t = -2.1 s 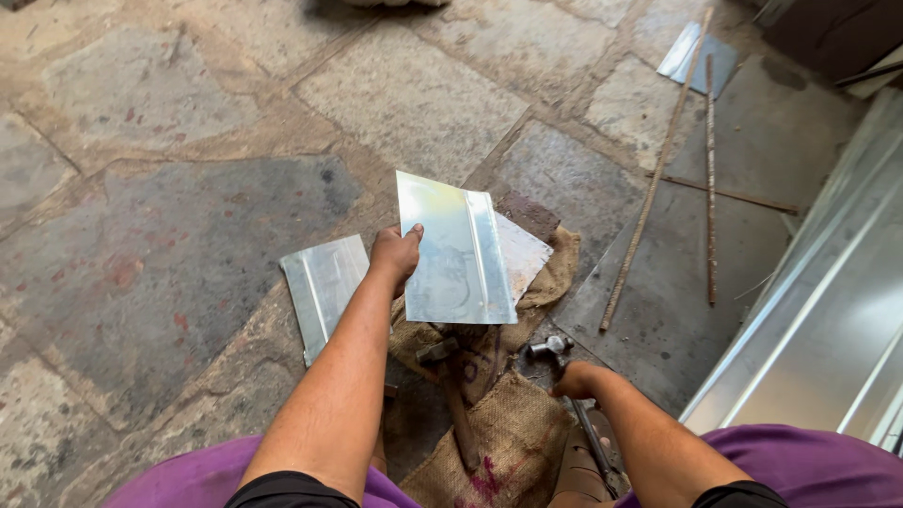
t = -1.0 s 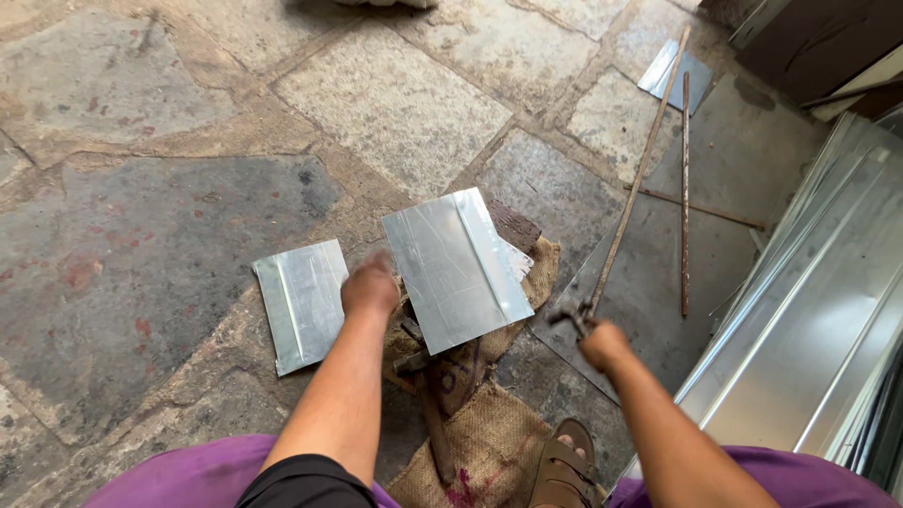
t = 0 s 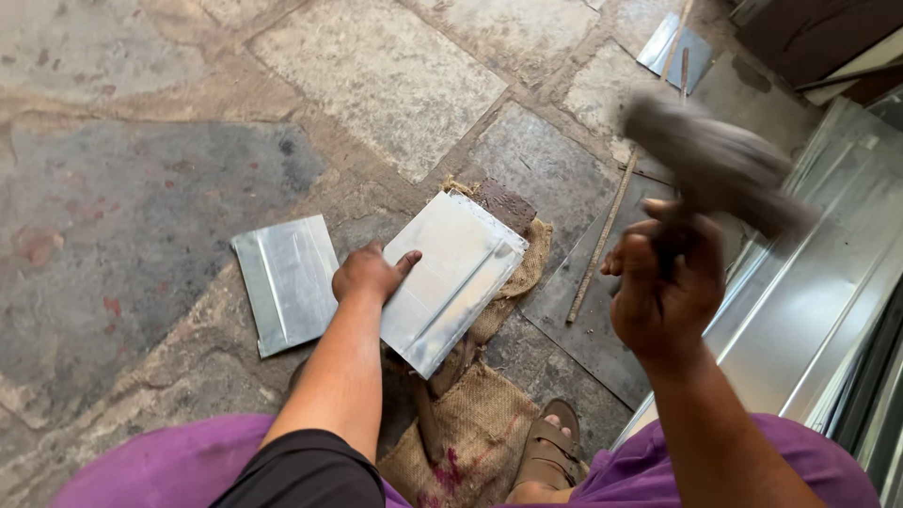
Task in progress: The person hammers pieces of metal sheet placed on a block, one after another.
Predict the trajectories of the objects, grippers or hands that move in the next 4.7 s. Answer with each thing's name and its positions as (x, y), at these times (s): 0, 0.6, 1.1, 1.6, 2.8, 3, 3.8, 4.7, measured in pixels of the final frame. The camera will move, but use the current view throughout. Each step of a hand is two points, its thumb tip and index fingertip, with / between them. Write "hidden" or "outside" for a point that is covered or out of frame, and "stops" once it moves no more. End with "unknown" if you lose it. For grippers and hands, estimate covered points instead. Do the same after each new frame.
ball-peen hammer: (684, 212) (614, 206) (555, 222) (527, 255) (555, 238) (520, 265) stops
left hand: (423, 257)/(376, 248) (420, 255)/(373, 250) (414, 251)/(372, 254) (411, 249)/(372, 255) (426, 258)/(377, 252) (428, 256)/(379, 252) (430, 274)/(375, 241) (426, 274)/(371, 238)
right hand: (622, 253)/(626, 235) (585, 246)/(589, 255) (549, 252)/(554, 260) (522, 273)/(531, 280) (544, 255)/(541, 261) (518, 283)/(526, 294) (515, 289)/(530, 289) (511, 289)/(528, 284)

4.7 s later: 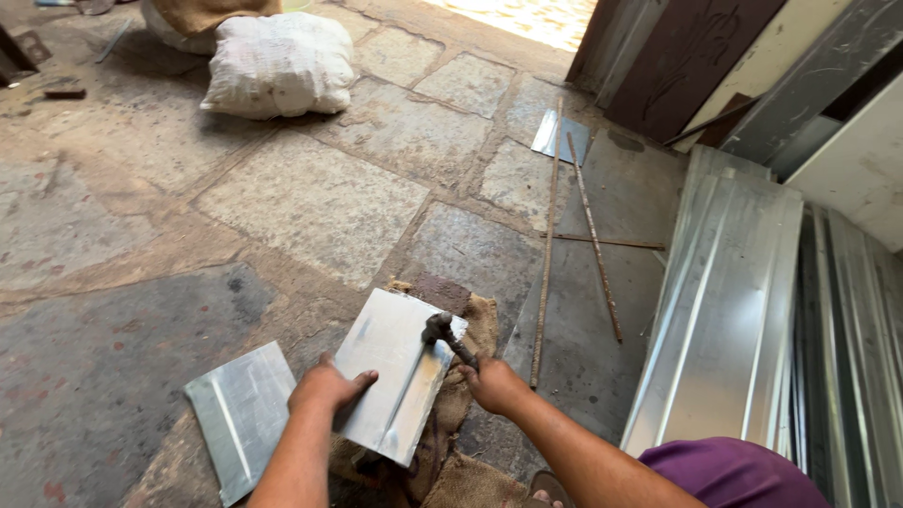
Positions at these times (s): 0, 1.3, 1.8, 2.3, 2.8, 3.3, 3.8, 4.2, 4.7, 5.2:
ball-peen hammer: (461, 350) (473, 313) (456, 348) (458, 349) (456, 348) (561, 292) (456, 348) (489, 261) (461, 295) (457, 331)
right hand: (460, 369)/(477, 360) (468, 328)/(472, 344) (457, 363)/(475, 377) (458, 366)/(475, 374) (460, 357)/(466, 375) (539, 302)/(517, 317) (457, 363)/(464, 372) (494, 300)/(492, 304) (474, 315)/(476, 321) (466, 346)/(471, 354)

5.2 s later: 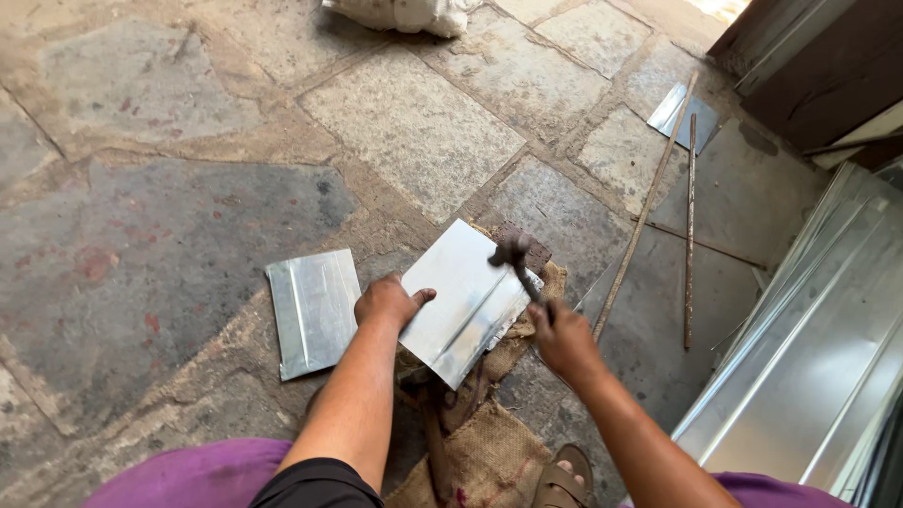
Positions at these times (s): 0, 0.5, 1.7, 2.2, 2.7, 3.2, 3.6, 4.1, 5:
shiny ridged metal sheet: (461, 302) (462, 294) (464, 293) (464, 290) (464, 287) (463, 286) (464, 283) stops
ball-peen hammer: (529, 285) (524, 297) (548, 298) (695, 300) (727, 226) (591, 241) (509, 315) (638, 309) (544, 282)
left hand: (438, 293)/(395, 279) (439, 289)/(398, 279) (440, 284)/(398, 277) (441, 280)/(399, 272) (444, 287)/(402, 269) (441, 283)/(400, 266) (443, 281)/(402, 268) (444, 279)/(401, 264) (438, 269)/(397, 261)
right hand: (536, 302)/(536, 311) (532, 306)/(533, 308) (542, 307)/(543, 324) (602, 298)/(595, 294) (658, 267)/(646, 271) (581, 276)/(578, 284) (526, 328)/(526, 330) (582, 318)/(575, 315) (542, 316)/(546, 317)

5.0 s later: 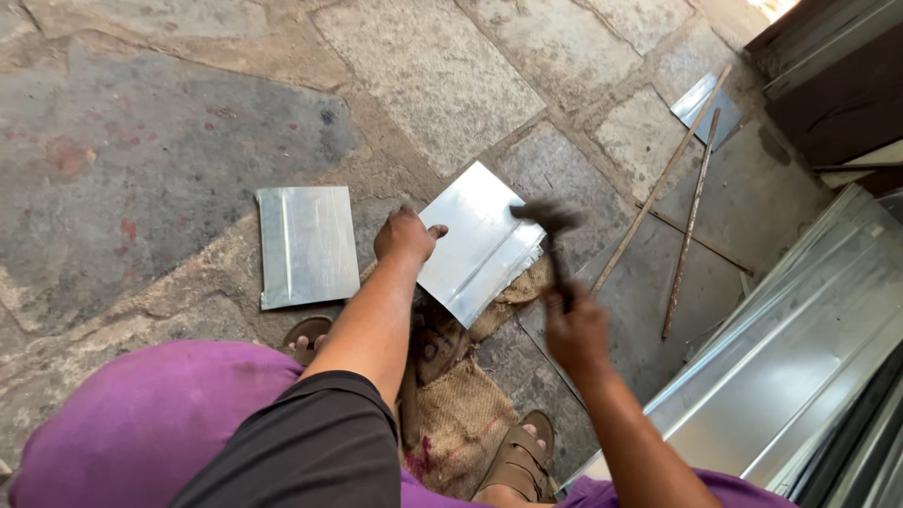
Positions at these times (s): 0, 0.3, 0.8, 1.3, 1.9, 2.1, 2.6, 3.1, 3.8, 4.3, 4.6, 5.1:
shiny ridged metal sheet: (474, 244) (476, 240) (477, 236) (474, 235) (476, 234) (470, 235) (448, 249) (440, 286) (436, 287) (435, 255) (438, 259) (439, 262)
ball-peen hammer: (557, 260) (679, 304) (713, 240) (560, 254) (519, 293) (501, 300) (552, 282) (554, 278) (542, 272) (678, 210) (631, 277) (631, 260)
left hand: (448, 230)/(407, 215) (440, 227)/(409, 217) (435, 223)/(412, 215) (435, 221)/(411, 215) (434, 220)/(410, 214) (431, 221)/(406, 214) (424, 240)/(382, 220) (413, 267)/(373, 246) (406, 264)/(370, 251) (403, 237)/(370, 232) stops
right hand: (550, 293)/(553, 295) (601, 296)/(602, 300) (627, 271)/(624, 279) (550, 294)/(553, 296) (514, 322)/(520, 322) (509, 327)/(517, 323) (547, 303)/(552, 313) (558, 293)/(559, 286) (546, 305)/(553, 306) (663, 254)/(640, 272) (615, 280)/(601, 288) (600, 273)/(599, 263)

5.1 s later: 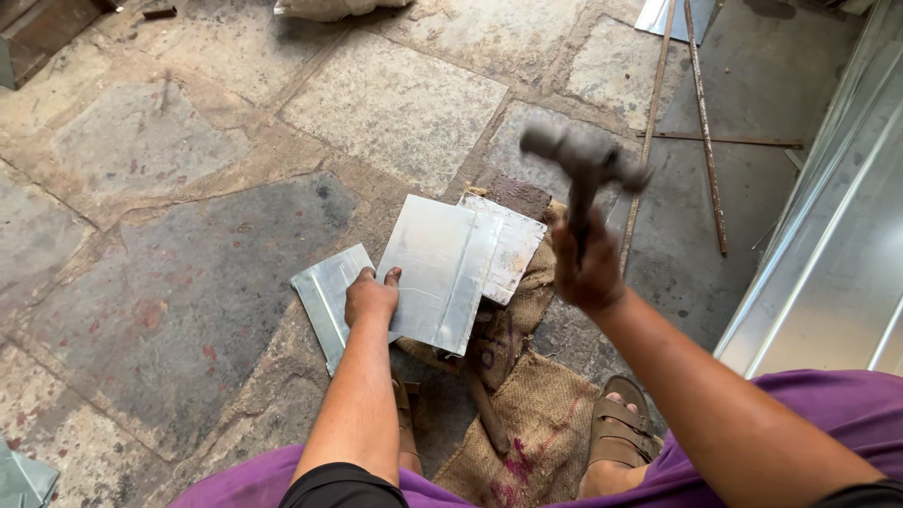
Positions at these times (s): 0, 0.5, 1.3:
shiny ridged metal sheet: (437, 274) (434, 274) (411, 269)
ball-peen hammer: (580, 205) (557, 217) (538, 263)
left hand: (397, 270)/(371, 274) (395, 271)/(369, 275) (348, 269)/(333, 271)
right hand: (555, 229)/(555, 219) (543, 245)/(547, 245) (536, 292)/(550, 301)

